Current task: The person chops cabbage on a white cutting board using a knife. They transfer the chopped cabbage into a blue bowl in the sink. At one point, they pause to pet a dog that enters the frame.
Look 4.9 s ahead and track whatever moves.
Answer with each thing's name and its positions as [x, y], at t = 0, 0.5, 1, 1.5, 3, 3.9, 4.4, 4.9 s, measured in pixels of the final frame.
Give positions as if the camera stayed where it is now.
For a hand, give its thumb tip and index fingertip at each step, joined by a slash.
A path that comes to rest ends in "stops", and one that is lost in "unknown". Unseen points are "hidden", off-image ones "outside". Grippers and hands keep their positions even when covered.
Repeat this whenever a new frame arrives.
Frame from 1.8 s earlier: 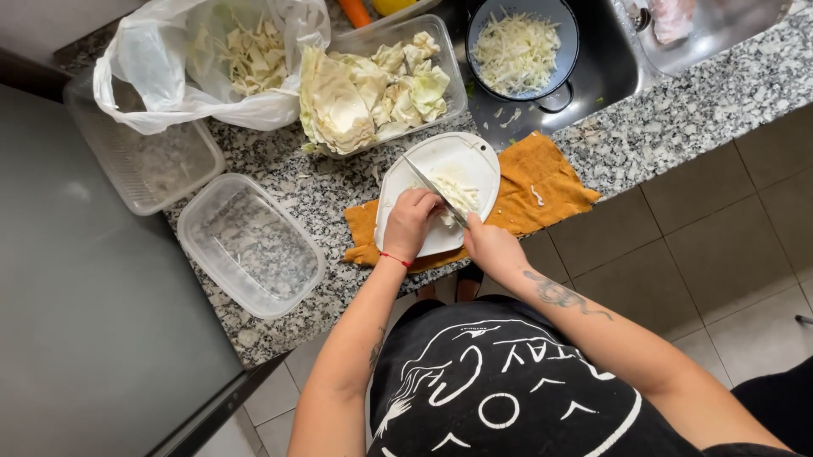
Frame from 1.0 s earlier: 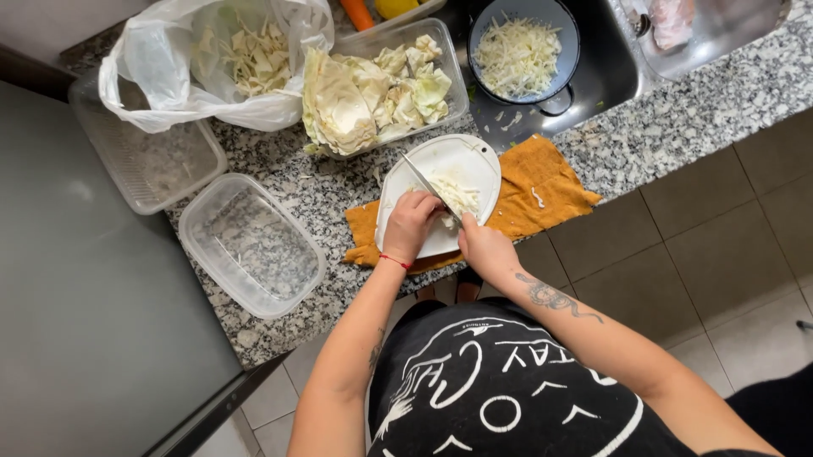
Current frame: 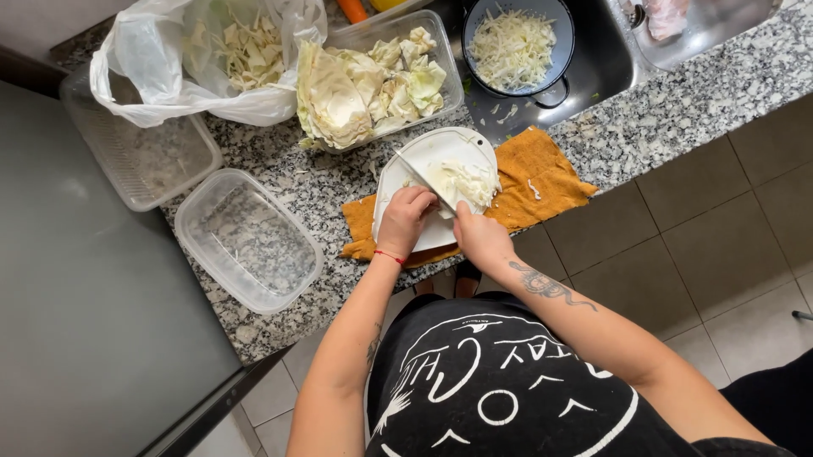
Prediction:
chef's knife with black handle: [431, 187] [441, 200] [455, 183] [442, 201] [437, 192] [438, 204] stops
left hand: [438, 205]/[435, 205] [437, 205]/[433, 205] [435, 208]/[434, 211] [437, 204]/[433, 205] [434, 207]/[434, 206] [422, 205]/[419, 201] stops
right hand: [458, 226]/[466, 223] [462, 241]/[469, 238] [478, 229]/[487, 220] [467, 236]/[473, 231] [460, 231]/[470, 228] [467, 240]/[476, 236] [461, 233]/[470, 230] [462, 232]/[471, 229]

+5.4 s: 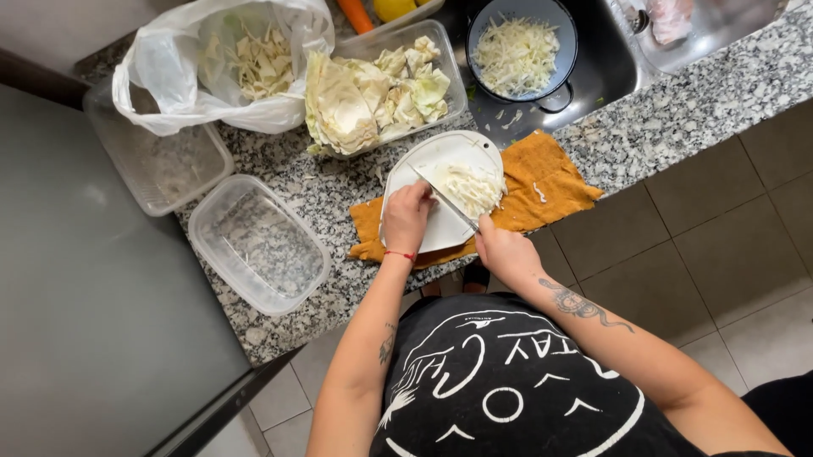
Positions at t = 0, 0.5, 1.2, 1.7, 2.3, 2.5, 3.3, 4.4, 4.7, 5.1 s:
chef's knife with black handle: [451, 204] [438, 211] [434, 210] [430, 209] [486, 187] [536, 171] [559, 35] [609, 55] [541, 131] [571, 55]
white cutting board: [443, 190] [443, 190] [443, 190] [443, 190] [441, 198] [456, 205] [518, 46] [455, 210] [425, 210] [417, 210]
white cabbage piece: [432, 199] [427, 210] [426, 208] [424, 206] [466, 194] [488, 202] [565, 8] hidden hidden hidden
thin cabbage shred: [540, 193] [540, 193] [540, 193] [540, 193] [540, 193] [540, 193] [540, 193] [540, 193] [540, 193] [512, 184]
left hand: [433, 206]/[429, 203] [424, 211]/[422, 209] [422, 212]/[417, 209] [424, 214]/[415, 211] [391, 215]/[381, 224] [402, 223]/[400, 224] [477, 41]/[466, 55] [397, 203]/[400, 208] [373, 203]/[366, 199] [514, 198]/[502, 186]
right hand: [476, 245]/[485, 238] [470, 241]/[475, 236] [459, 242]/[470, 240] [457, 243]/[469, 240] [513, 236]/[531, 236] [549, 223]/[566, 224] [595, 72]/[596, 76] [603, 123]/[623, 109] [534, 194]/[560, 177] [567, 137]/[583, 124]

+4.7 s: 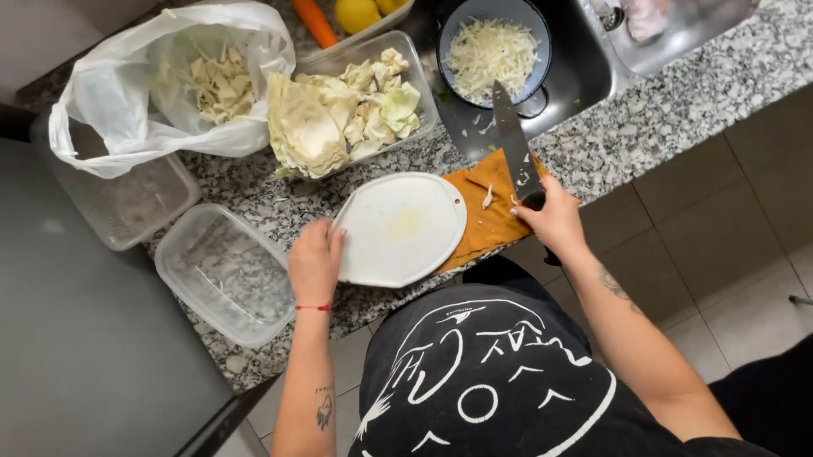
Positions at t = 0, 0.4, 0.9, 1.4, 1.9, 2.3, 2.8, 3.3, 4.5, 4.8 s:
chef's knife with black handle: [514, 146] [541, 70] [635, 16] [639, 46] [601, 89] [493, 182] [448, 226] [436, 238] [416, 225] [441, 211]
cabbage wedge: hidden hidden hidden hidden [303, 69] [378, 170] [405, 236] [410, 228] [411, 230] [404, 235]
thin cabbage shred: [488, 197] [488, 199] [549, 25] hidden hidden hidden hidden hidden hidden hidden
left hand: [344, 230]/[336, 225] [490, 213]/[477, 202] [521, 101]/[527, 82] [346, 100]/[351, 102] [304, 75]/[307, 58] [364, 175]/[359, 153] [401, 239]/[387, 220] [416, 238]/[411, 237] [406, 243]/[407, 238] [408, 243]/[407, 238]
right hand: [509, 211]/[535, 192] [540, 155]/[555, 141] [599, 102]/[625, 92] [608, 122]/[632, 116] [571, 163]/[600, 163] [495, 243]/[512, 226] [487, 265]/[495, 260] [478, 271]/[485, 268] [456, 255]/[461, 249] [477, 248]/[488, 247]

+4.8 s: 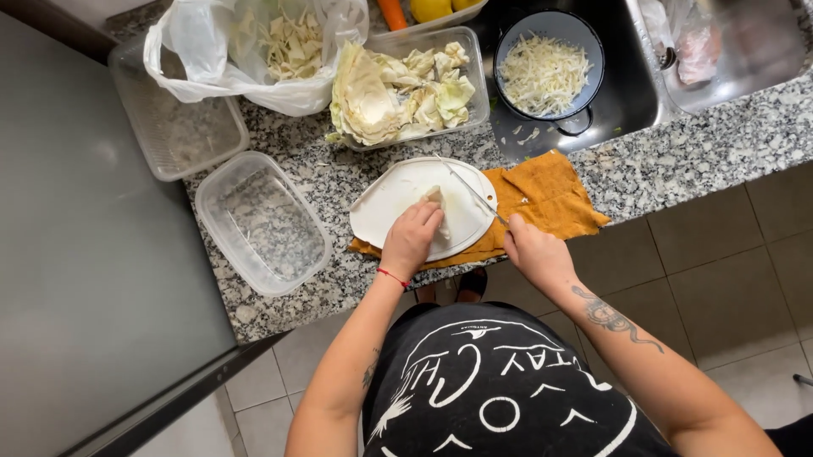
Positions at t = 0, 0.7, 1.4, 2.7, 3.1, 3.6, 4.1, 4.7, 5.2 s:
chef's knife with black handle: [479, 197] [461, 210] [492, 190] [525, 170] [535, 186] [524, 195] [519, 204] [479, 218] [469, 221]
cabbage wedge: [438, 213] [442, 203] [448, 199] [425, 210] [425, 210] [428, 215] [430, 217] [451, 215] [453, 216]
small cabbage trimming: hidden [480, 212] [480, 212] [486, 196] hidden hidden hidden hidden hidden
left hand: [441, 221]/[440, 217] [437, 224]/[444, 208] [444, 195]/[441, 185] [474, 222]/[478, 215] [317, 53]/[300, 13] [421, 221]/[424, 201] [425, 212]/[438, 193] [440, 225]/[444, 223] [446, 218]/[447, 217]
right hand: [507, 238]/[519, 238] [498, 244]/[504, 241] [516, 236]/[530, 233] [537, 229]/[548, 224] [547, 239]/[558, 242] [540, 249]/[552, 243] [536, 258]/[548, 252] [507, 261]/[518, 259] [495, 261]/[503, 259]

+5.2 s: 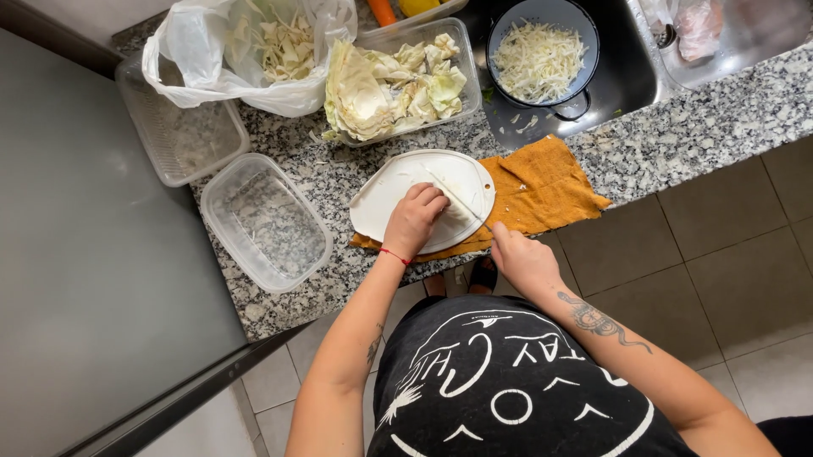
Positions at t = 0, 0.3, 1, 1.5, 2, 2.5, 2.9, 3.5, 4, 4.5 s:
chef's knife with black handle: [466, 208] [460, 205] [455, 200] [453, 204] [455, 197] [447, 198] [444, 191] [444, 199] [451, 206] [426, 187]
left hand: [443, 207]/[444, 206] [442, 206]/[445, 204] [441, 205]/[444, 202] [439, 205]/[442, 202] [440, 206]/[441, 201] [438, 206]/[439, 202] [437, 207]/[438, 202] [437, 207]/[437, 203] [435, 206]/[435, 204] [432, 207]/[429, 199]
right hand: [494, 247]/[501, 244] [491, 248]/[497, 243] [485, 237]/[492, 232] [483, 240]/[486, 232] [489, 238]/[493, 228] [478, 236]/[484, 229] [471, 224]/[479, 219] [472, 233]/[477, 227] [482, 246]/[486, 237] [461, 224]/[466, 219]

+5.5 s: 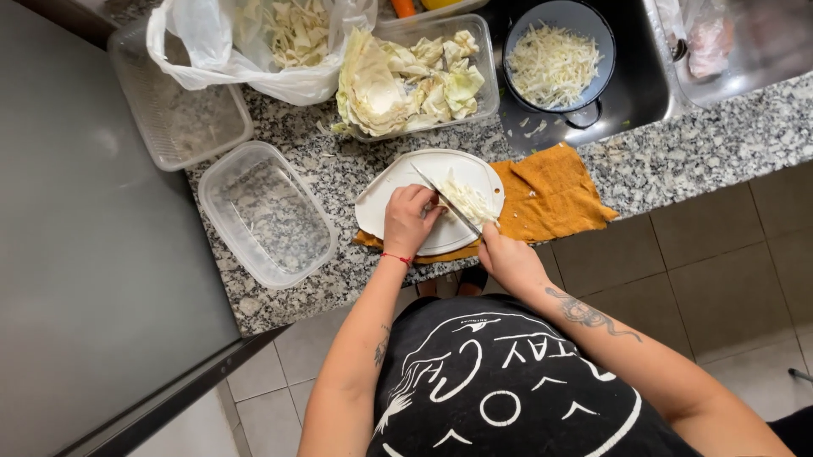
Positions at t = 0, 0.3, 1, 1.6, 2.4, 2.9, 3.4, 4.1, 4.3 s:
chef's knife with black handle: [453, 208] [448, 204] [451, 218] [460, 203] [437, 208] [436, 211] [431, 188] [428, 192] [432, 206]
right hand: [482, 250]/[491, 245] [474, 245]/[480, 241] [480, 255]/[484, 246] [483, 250]/[491, 241] [448, 254]/[454, 251] [445, 259]/[453, 257] [440, 239]/[448, 233] [438, 239]/[446, 237] [440, 253]/[448, 250]

